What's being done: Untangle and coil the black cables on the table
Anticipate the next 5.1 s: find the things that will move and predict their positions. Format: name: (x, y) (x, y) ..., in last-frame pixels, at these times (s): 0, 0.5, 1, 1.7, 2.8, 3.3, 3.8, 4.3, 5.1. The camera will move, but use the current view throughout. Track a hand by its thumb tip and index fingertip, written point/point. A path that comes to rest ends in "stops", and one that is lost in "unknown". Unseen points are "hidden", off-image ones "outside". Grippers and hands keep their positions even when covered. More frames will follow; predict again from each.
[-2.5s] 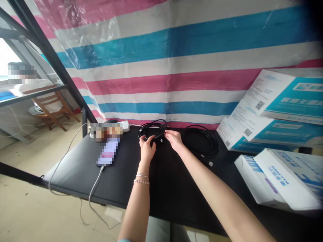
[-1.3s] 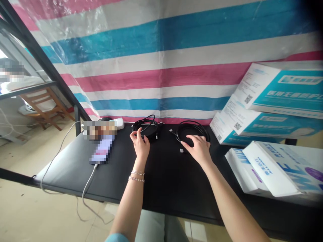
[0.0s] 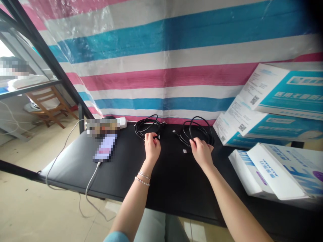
thick black HDMI cable: (195, 132) (195, 133) (199, 132) (178, 135) (179, 135) (185, 137) (194, 132) (195, 132) (192, 132)
left hand: (155, 140)/(157, 136) (157, 141)/(159, 137) (158, 141)/(161, 138) (167, 139)/(167, 140) (173, 144)/(172, 138) (165, 138)/(165, 136) (163, 136)/(164, 138) (177, 169)/(183, 148) (165, 137)/(165, 135)
right hand: (191, 141)/(191, 143) (190, 144)/(192, 145) (198, 137)/(196, 140) (177, 154)/(173, 152) (172, 150)/(173, 147) (178, 147)/(177, 148) (188, 143)/(185, 145) (193, 142)/(189, 143) (182, 147)/(178, 148)

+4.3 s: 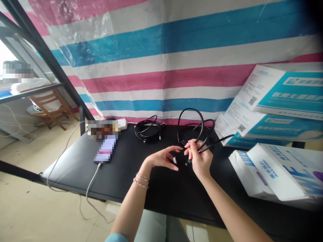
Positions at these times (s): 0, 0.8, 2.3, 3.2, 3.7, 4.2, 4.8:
thick black HDMI cable: (194, 132) (191, 133) (168, 137) (173, 137) (178, 137) (177, 137) (172, 137)
left hand: (177, 170)/(183, 149) (165, 138)/(165, 136) (150, 131)/(157, 136) (155, 132)/(162, 136) (166, 137)/(172, 138) (164, 137)/(171, 140) (160, 134)/(167, 139)
right hand: (192, 142)/(189, 144) (181, 147)/(178, 149) (173, 154)/(170, 147) (186, 144)/(183, 140) (190, 146)/(184, 140) (187, 144)/(181, 143) (182, 146)/(179, 146)

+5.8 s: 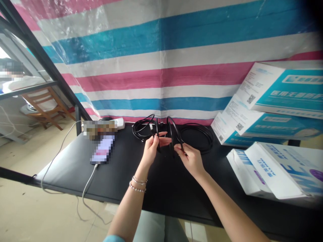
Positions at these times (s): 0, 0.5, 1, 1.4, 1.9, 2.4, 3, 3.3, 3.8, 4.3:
thick black HDMI cable: (168, 136) (169, 133) (171, 141) (174, 136) (168, 138) (170, 141) (177, 136) (169, 137) (166, 137) (162, 137)
left hand: (157, 135)/(166, 133) (151, 132)/(161, 127) (164, 138)/(173, 135) (154, 133)/(163, 130) (158, 134)/(167, 132) (162, 137)/(172, 136) (147, 130)/(157, 127) (152, 132)/(162, 130) (159, 135)/(170, 136) (153, 133)/(160, 144)
right hand: (177, 148)/(174, 149) (181, 147)/(178, 148) (165, 159)/(166, 158) (176, 151)/(174, 150) (169, 154)/(169, 156) (164, 159)/(165, 155) (174, 152)/(172, 150) (168, 155)/(168, 152) (167, 155)/(166, 149) (169, 156)/(162, 155)

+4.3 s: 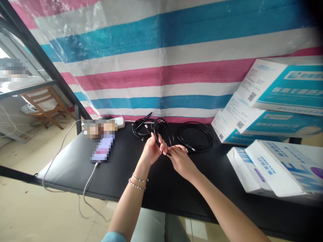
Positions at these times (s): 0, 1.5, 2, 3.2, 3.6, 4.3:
thick black HDMI cable: (162, 135) (169, 139) (160, 131) (174, 135) (174, 136) (174, 137)
left hand: (153, 132)/(160, 143) (160, 134)/(153, 146) (148, 130)/(145, 145) (168, 141)/(167, 142) (165, 141)/(165, 140) (164, 138)/(166, 139)
right hand: (169, 154)/(162, 153) (165, 158)/(164, 155) (168, 155)/(167, 156) (181, 144)/(182, 137) (180, 141)/(183, 136) (180, 146)/(181, 137)

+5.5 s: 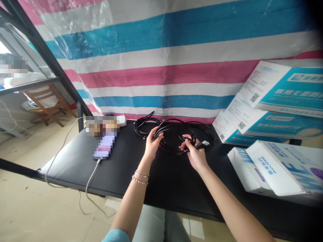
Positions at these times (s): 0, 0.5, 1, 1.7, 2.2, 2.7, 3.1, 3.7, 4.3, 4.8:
thick black HDMI cable: (175, 137) (175, 139) (174, 140) (174, 144) (174, 145) (174, 145) (173, 145) (174, 146) (180, 139) (176, 137)
left hand: (163, 133)/(160, 128) (161, 133)/(161, 136) (161, 133)/(161, 131) (164, 135)/(161, 138) (162, 135)/(163, 138) (161, 135)/(162, 138) (161, 136)/(162, 138) (163, 136)/(161, 137) (167, 136)/(154, 130) (165, 133)/(162, 141)
right hand: (185, 139)/(184, 136) (186, 138)/(190, 129) (187, 138)/(185, 131) (185, 139)/(182, 136) (184, 141)/(181, 136) (183, 140)/(180, 138) (181, 142)/(181, 138) (182, 139)/(191, 148) (191, 136)/(197, 147) (186, 138)/(190, 147)

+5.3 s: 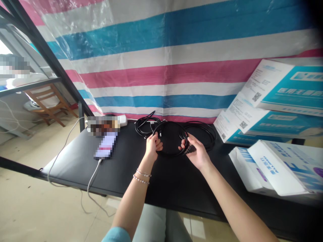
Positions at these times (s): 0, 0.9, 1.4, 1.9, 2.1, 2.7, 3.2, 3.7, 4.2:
thick black HDMI cable: (171, 138) (177, 137) (171, 138) (175, 142) (175, 141) (176, 138) (176, 147) (175, 147) (179, 139)
left hand: (159, 131)/(156, 139) (165, 133)/(165, 136) (161, 130)/(159, 137) (165, 132)/(163, 139) (166, 134)/(164, 138) (164, 131)/(164, 137) (167, 134)/(163, 141) (168, 139)/(165, 140) (168, 135)/(166, 131)
right hand: (187, 138)/(185, 134) (187, 137)/(192, 147) (186, 139)/(185, 137) (184, 139)/(195, 151) (185, 139)/(195, 152) (185, 140)/(191, 150) (185, 140)/(191, 145) (184, 139)/(193, 148) (190, 136)/(197, 147)

